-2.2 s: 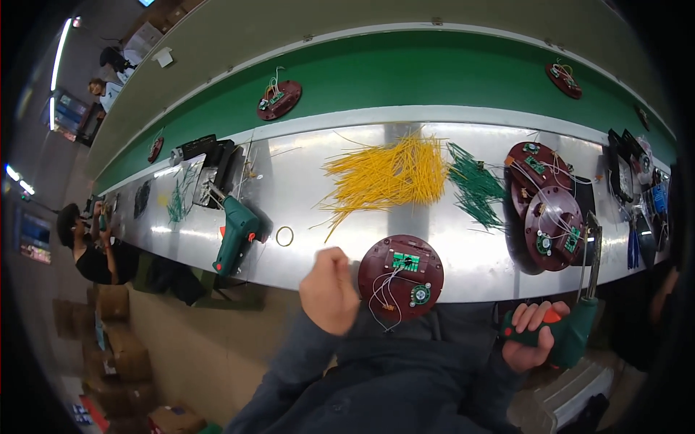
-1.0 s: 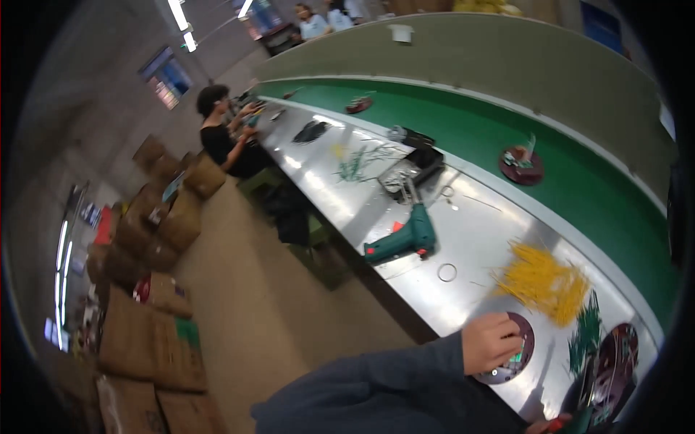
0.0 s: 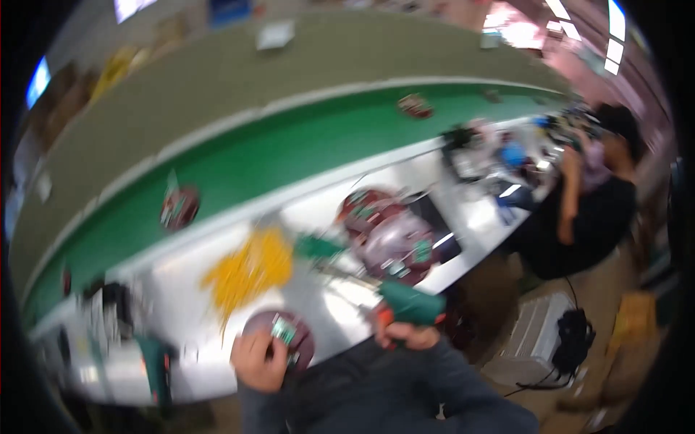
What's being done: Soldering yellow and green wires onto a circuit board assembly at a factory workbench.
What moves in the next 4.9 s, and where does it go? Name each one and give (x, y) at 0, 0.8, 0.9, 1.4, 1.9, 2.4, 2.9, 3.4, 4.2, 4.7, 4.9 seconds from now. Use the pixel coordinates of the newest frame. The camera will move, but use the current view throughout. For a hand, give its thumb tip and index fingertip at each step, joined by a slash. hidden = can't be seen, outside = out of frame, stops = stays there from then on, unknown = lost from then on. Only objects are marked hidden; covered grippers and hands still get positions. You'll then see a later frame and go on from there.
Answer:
green soldering gun: (393, 295) (419, 327) (417, 325) (415, 322) (423, 333) (436, 338) (430, 335) (426, 337) (421, 331) (411, 332) (412, 324)
yellow wire: hidden hidden hidden (288, 355) (291, 346) stops
left hand: (274, 341)/(272, 340) (283, 346)/(277, 344) (284, 348)/(278, 343) (294, 356)/(277, 340) (288, 351)/(284, 349) stops
right hand: (388, 331)/(376, 310) (416, 358)/(412, 359) (416, 357)/(412, 358) (410, 361)/(413, 335) (414, 359)/(419, 355) (430, 374)/(436, 339) (412, 357)/(432, 340) (411, 360)/(421, 349) (411, 364)/(416, 349) (403, 366)/(408, 356) (405, 345)/(414, 335)

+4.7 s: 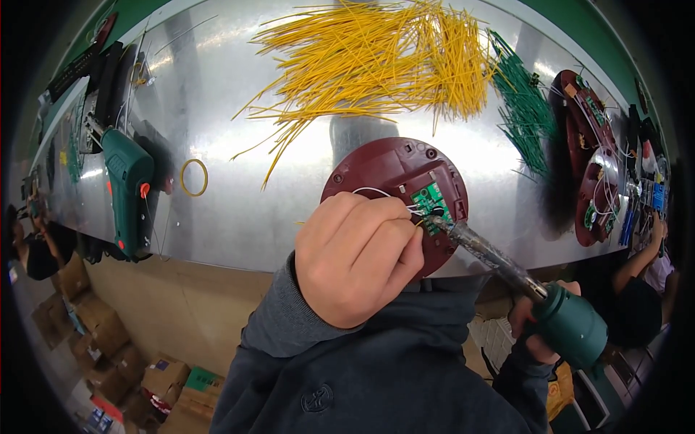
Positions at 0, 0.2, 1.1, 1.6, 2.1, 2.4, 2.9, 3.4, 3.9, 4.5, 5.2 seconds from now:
green soldering gun: (548, 299) (557, 293) (544, 278) (552, 276) (554, 290) (553, 299) (541, 309) (541, 307) (564, 296) (579, 263) (597, 268)
round maroon base with circuit board: (394, 207) (395, 207) (412, 216) (428, 219) (397, 211) (397, 211) (402, 211) (403, 211) (404, 210) (382, 195) (374, 194)
yellow wire: (418, 224) (418, 224) (408, 231) (401, 249) (411, 241) (416, 237) (421, 232) (424, 231) (424, 230) (368, 208) (367, 210)
left hand: (397, 227)/(406, 228) (394, 227)/(403, 228) (405, 228)/(406, 217) (384, 270)/(375, 244) (401, 242)/(419, 235) (401, 236)/(415, 225) (404, 237)/(419, 195) (406, 237)/(423, 192) (411, 236)/(424, 195) (361, 220)/(369, 168) (494, 167)/(494, 164)
right hand: (513, 333)/(522, 322) (539, 315)/(543, 302) (507, 312)/(518, 294) (528, 320)/(533, 293) (525, 312)/(540, 298) (518, 323)/(527, 318) (514, 332)/(543, 297) (507, 338)/(538, 301) (544, 347)/(549, 287) (555, 315)/(551, 270) (575, 307)/(573, 274)

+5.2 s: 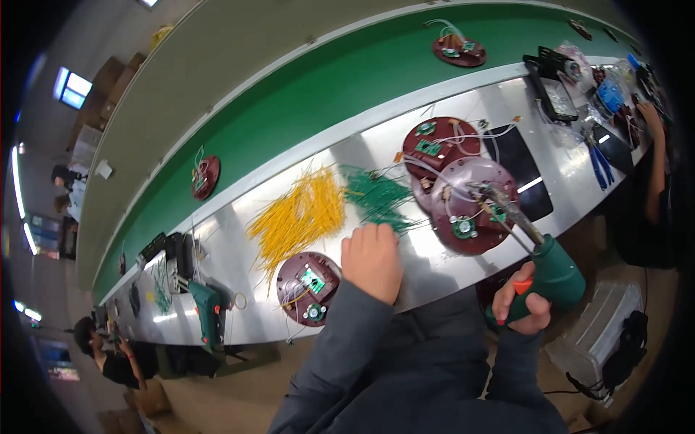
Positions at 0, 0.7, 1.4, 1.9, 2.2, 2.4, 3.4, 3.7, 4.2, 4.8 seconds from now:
green soldering gun: (544, 248) (539, 231) (456, 300) (456, 302) (455, 301) (454, 300) (459, 294) (458, 300) (464, 301) (464, 302)
left hand: (393, 241)/(388, 240) (396, 278)/(391, 275) (328, 300)/(321, 295) stops
right hand: (533, 299)/(520, 272) (530, 283)/(519, 256) (449, 343)/(451, 311) (446, 347)/(462, 304) (447, 346)/(464, 304) (447, 351)/(463, 309) (453, 338)/(449, 314) (452, 337)/(449, 330) (445, 340)/(474, 306) (445, 341)/(474, 301)

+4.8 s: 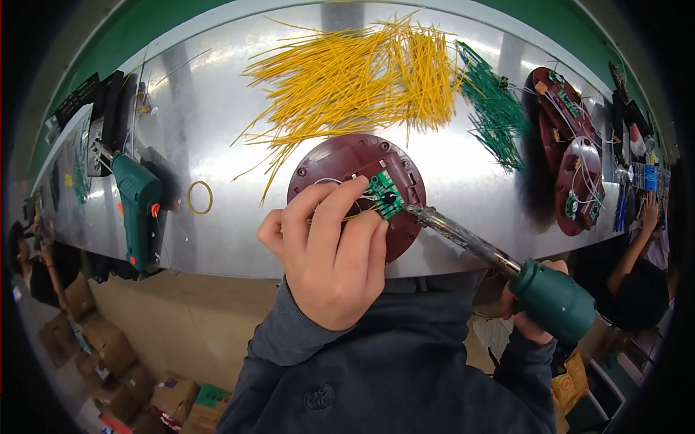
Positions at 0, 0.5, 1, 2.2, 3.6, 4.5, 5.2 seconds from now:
green soldering gun: (522, 276) (525, 275) (522, 277) (537, 268) (546, 262) (545, 220) (545, 224)
right hand: (495, 314)/(526, 277) (500, 309)/(528, 276) (495, 315)/(525, 276) (508, 310)/(518, 283) (531, 301)/(528, 269) (535, 277)/(520, 237) (533, 284)/(519, 228)

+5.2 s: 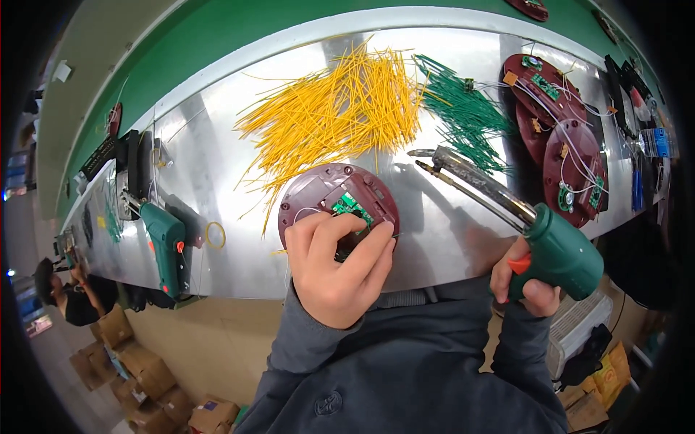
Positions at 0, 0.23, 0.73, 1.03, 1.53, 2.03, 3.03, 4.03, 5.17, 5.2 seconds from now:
green soldering gun: (539, 222) (540, 220) (542, 219) (544, 240) (531, 275) (527, 274) (520, 272) stops
left hand: (379, 245)/(383, 229) (378, 241)/(384, 225) (378, 241)/(381, 227) (375, 240)/(371, 232) (375, 245)/(369, 236) stops
right hand: (529, 288)/(513, 230) (528, 285)/(513, 237) (530, 286)/(515, 237) (538, 300)/(520, 247) (512, 311)/(519, 277) (511, 303)/(517, 282) (508, 305)/(516, 284) (514, 304)/(518, 265) (512, 302)/(516, 283) (513, 302)/(516, 283)

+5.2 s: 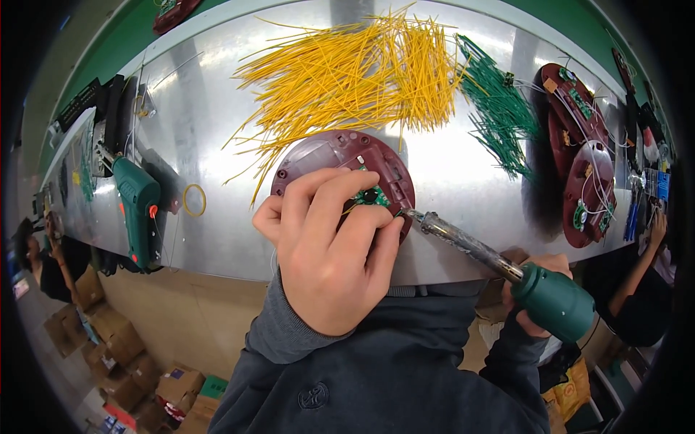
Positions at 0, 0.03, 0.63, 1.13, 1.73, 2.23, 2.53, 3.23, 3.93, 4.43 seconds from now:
green soldering gun: (523, 280) (524, 280) (522, 282) (537, 276) (559, 260) (558, 255) (558, 254) (553, 242) (558, 234) (570, 225)
round maroon base with circuit board: (342, 200) (342, 200) (343, 200) (343, 199) (343, 199) (345, 198) (344, 198) (344, 202) (364, 221) (365, 222)
yellow wire: hidden hidden hidden hidden hidden hidden hidden (340, 213) (344, 227) hidden
green wire: (399, 215) (399, 215) (398, 215) (397, 214) (398, 215) (398, 215) (396, 214) (403, 261) stops
left hand: (382, 225)/(378, 222) (382, 225)/(378, 222) (381, 225)/(379, 222) (382, 224)/(379, 222) (382, 224)/(377, 223) (381, 224)/(376, 221) (381, 223)/(375, 220) (367, 234)/(344, 165) (332, 230)/(325, 203) (365, 225)/(368, 213)
right hand: (517, 311)/(517, 290) (518, 311)/(517, 291) (517, 310)/(515, 288) (515, 319)/(524, 279) (535, 320)/(542, 256) (539, 313)/(540, 257) (542, 309)/(540, 255) (536, 302)/(534, 229) (537, 289)/(528, 245) (549, 287)/(539, 245)

